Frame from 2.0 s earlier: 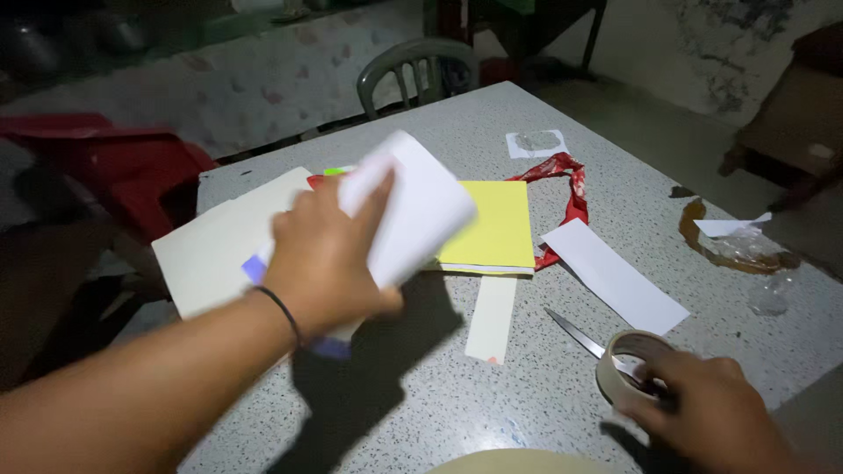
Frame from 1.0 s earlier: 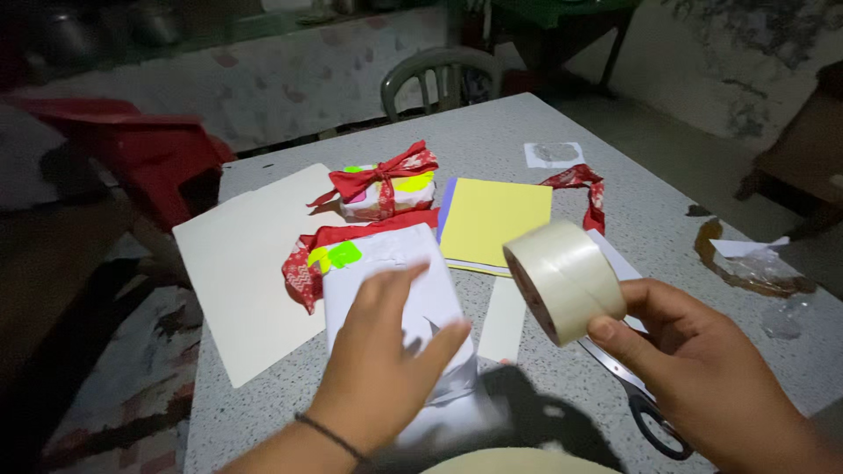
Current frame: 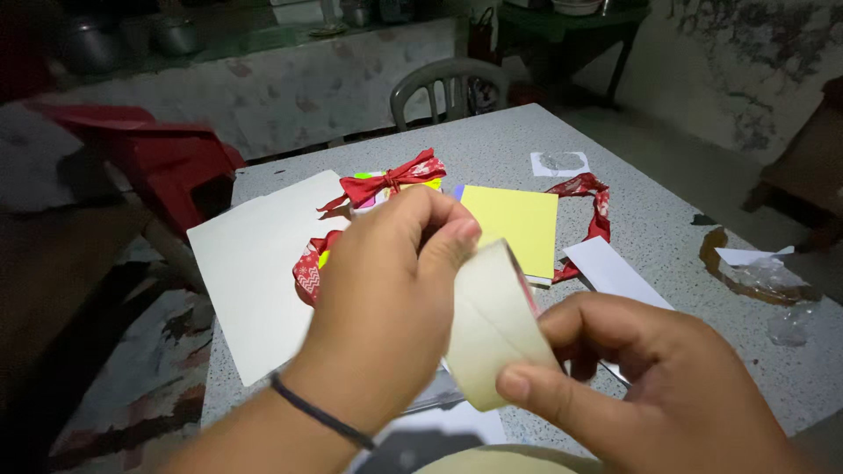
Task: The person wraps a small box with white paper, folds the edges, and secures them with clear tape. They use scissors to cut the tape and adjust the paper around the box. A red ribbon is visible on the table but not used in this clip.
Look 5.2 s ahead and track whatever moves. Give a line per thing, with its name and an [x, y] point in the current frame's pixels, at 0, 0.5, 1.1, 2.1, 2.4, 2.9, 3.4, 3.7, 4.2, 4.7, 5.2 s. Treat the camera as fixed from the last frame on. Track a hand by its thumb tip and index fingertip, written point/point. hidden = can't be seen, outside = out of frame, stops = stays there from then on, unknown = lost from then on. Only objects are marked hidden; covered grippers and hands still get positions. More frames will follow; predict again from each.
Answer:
box wrapped in white paper: [432, 392] [432, 392] [432, 392] [432, 392] [432, 392] [432, 392] [432, 392] [432, 392] [432, 392] [432, 392] [397, 331]
roll of clear tape: [498, 325] [498, 378] [501, 369] [506, 368] [510, 371] [457, 368] [279, 393] [305, 411] [325, 414] stops
black-handled scissors: [616, 373] [642, 388] [694, 335] [688, 345] [611, 365] stops
cut piece of clear tape: hidden hidden hidden [493, 213] [500, 216] [569, 267] [505, 300] [468, 313] [473, 316] [466, 315] [465, 316]
left hand: [472, 219]/[461, 225] [478, 232]/[479, 250] [488, 241]/[487, 256] [463, 189]/[485, 207] [468, 191]/[492, 211] [506, 420]/[456, 257] [317, 405]/[261, 354] [344, 435]/[290, 361] outside/[424, 457] outside/[401, 421] [405, 458]/[349, 436]
right hand: [516, 391]/[533, 365] [667, 406]/[674, 400] [692, 402]/[709, 402] [711, 369]/[718, 362] [630, 331]/[637, 325] [566, 285]/[581, 296] [503, 355]/[516, 294] [468, 362]/[472, 298] [499, 360]/[484, 294] [490, 355]/[475, 296] [488, 347]/[478, 297]

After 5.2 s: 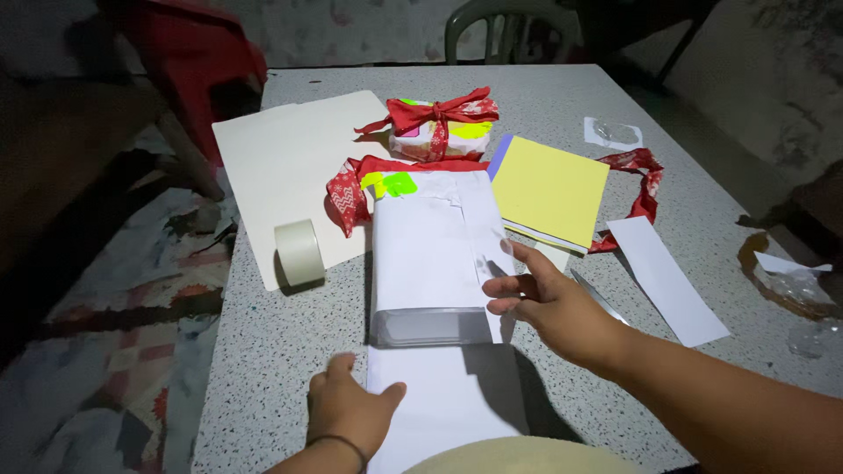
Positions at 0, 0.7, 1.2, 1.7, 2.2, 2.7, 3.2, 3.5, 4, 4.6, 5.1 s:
box wrapped in white paper: [435, 261] [414, 230] [420, 231] [420, 231] [420, 232] [455, 258] [454, 257] [454, 261] [452, 257] [464, 255] [458, 249]
roll of clear tape: [299, 254] [299, 254] [299, 254] [368, 159] [561, 227] [604, 265] stops
cut piece of clear tape: [490, 263] [484, 265] [512, 242] [515, 252] [518, 261] [520, 270] [512, 274] [508, 277] [499, 282] [489, 248] [482, 238]
left hand: [401, 389]/[345, 359] [328, 267]/[286, 217] [349, 198]/[311, 190] [423, 138]/[400, 143] [377, 198]/[347, 205] [396, 290]/[377, 309] [432, 397]/[414, 426] [416, 364]/[421, 387] [405, 330]/[408, 345] [485, 295]/[455, 240] [464, 282]/[445, 273]
right hand: [510, 298]/[505, 247] [491, 333]/[479, 256] [493, 301]/[508, 234] [516, 265]/[547, 210] [548, 268]/[590, 201] [533, 329]/[549, 257] [536, 422]/[578, 350] [532, 427]/[584, 319] [515, 384]/[507, 269] [504, 303]/[503, 240] [490, 285]/[493, 228]

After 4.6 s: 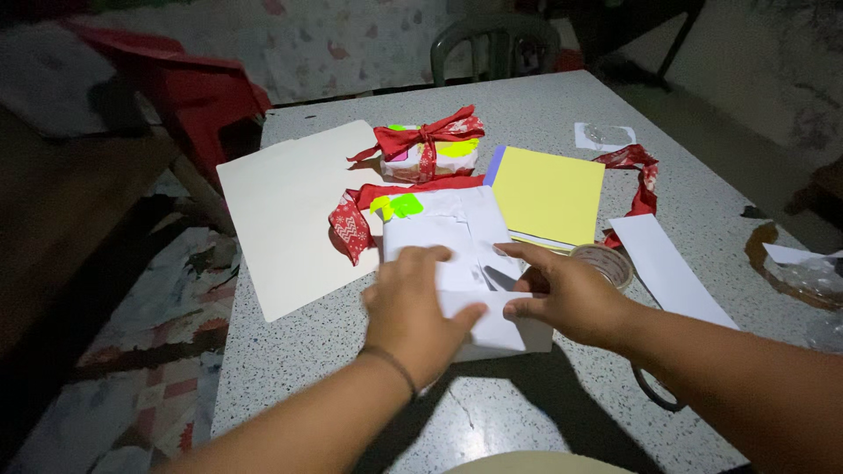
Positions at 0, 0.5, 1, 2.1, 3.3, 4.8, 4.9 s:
box wrapped in white paper: [458, 270] [455, 263] [455, 265] [443, 272] [447, 266] [347, 268] [351, 268]
cut piece of clear tape: [485, 261] [478, 251] [483, 247] [460, 291] hidden hidden hidden
left hand: [481, 309]/[447, 257] [464, 296]/[446, 288] [457, 345]/[465, 307] [459, 374]/[473, 315] [456, 385]/[475, 315] [313, 282]/[331, 277] [315, 277]/[335, 272]
right hand: [503, 315]/[498, 252] [489, 297]/[489, 240] [485, 262]/[486, 234] [471, 293]/[478, 284] [459, 294]/[488, 274] [413, 247]/[399, 254] [417, 247]/[399, 258]

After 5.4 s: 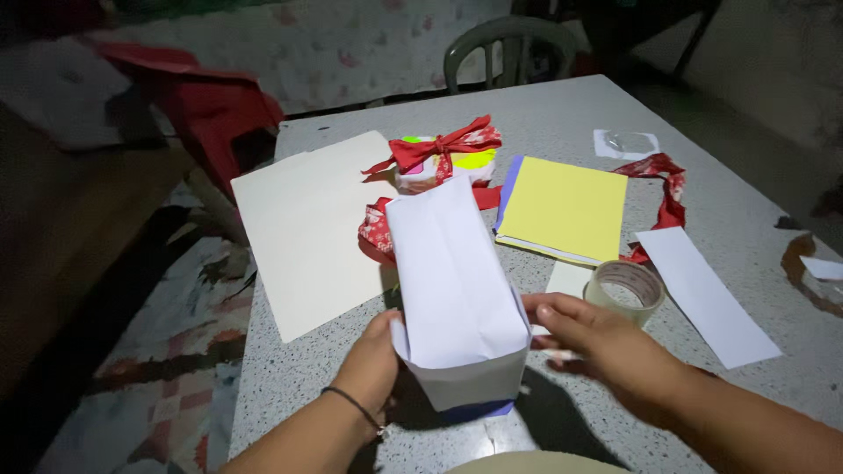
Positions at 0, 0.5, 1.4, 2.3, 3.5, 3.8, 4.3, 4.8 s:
box wrapped in white paper: [457, 296] [428, 234] stops
roll of clear tape: [624, 294] [616, 278] [677, 178] [704, 186] [741, 319] [751, 311] [736, 296] [775, 299]
left hand: [396, 316]/[418, 315] [356, 253]/[360, 253] [695, 226]/[615, 57] unknown
right hand: [539, 305]/[523, 304] [632, 291]/[637, 288] [692, 230]/[644, 217] [804, 208]/[687, 197] [802, 179]/[703, 248] [795, 167]/[699, 238] [749, 165]/[688, 233] [771, 143]/[673, 240]

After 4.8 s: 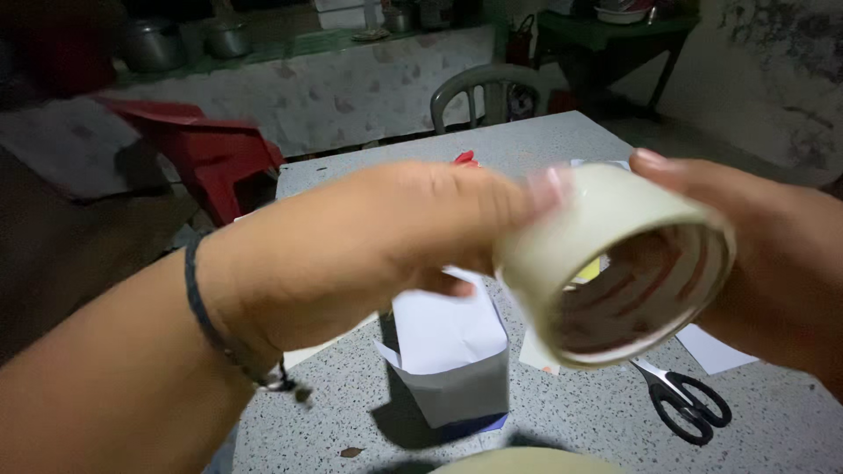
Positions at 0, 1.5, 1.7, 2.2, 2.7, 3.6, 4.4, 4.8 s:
roll of clear tape: [616, 263] [511, 181] [512, 189] [514, 213] [485, 215] [500, 217] [510, 291] [504, 332]
left hand: [544, 200]/[559, 228] [580, 270]/[521, 223] [572, 284]/[521, 228] [570, 303]/[527, 252] [544, 291]/[521, 252] [540, 291]/[540, 275] [521, 267]/[509, 267] [515, 285]/[504, 292]
right hand: [651, 167]/[602, 247] [606, 172]/[584, 184] [607, 189]/[582, 199] [593, 231]/[567, 228] [596, 225]/[592, 218] [585, 229]/[557, 259] [554, 248]/[544, 237] [556, 297]/[566, 317]

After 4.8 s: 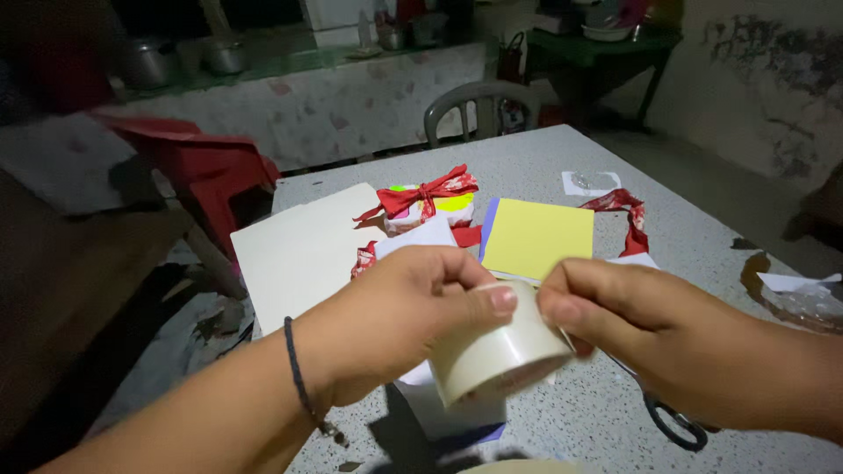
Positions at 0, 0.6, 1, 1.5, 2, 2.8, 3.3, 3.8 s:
roll of clear tape: [501, 342] [525, 347] [521, 335] [503, 368] [502, 334] [487, 338] [486, 325] [481, 332]
left hand: [511, 297]/[500, 303] [509, 254]/[520, 293] [516, 237]/[500, 283] [495, 255]/[490, 297] [480, 213]/[477, 257] [461, 216]/[464, 257] [455, 207]/[459, 242] [452, 211]/[457, 248]
right hand: [552, 307]/[561, 327] [563, 280]/[551, 288] [559, 332]/[577, 351] [558, 366]/[563, 350] [536, 324]/[546, 338] [521, 326]/[526, 328] [546, 288]/[532, 276] [502, 317]/[518, 333]

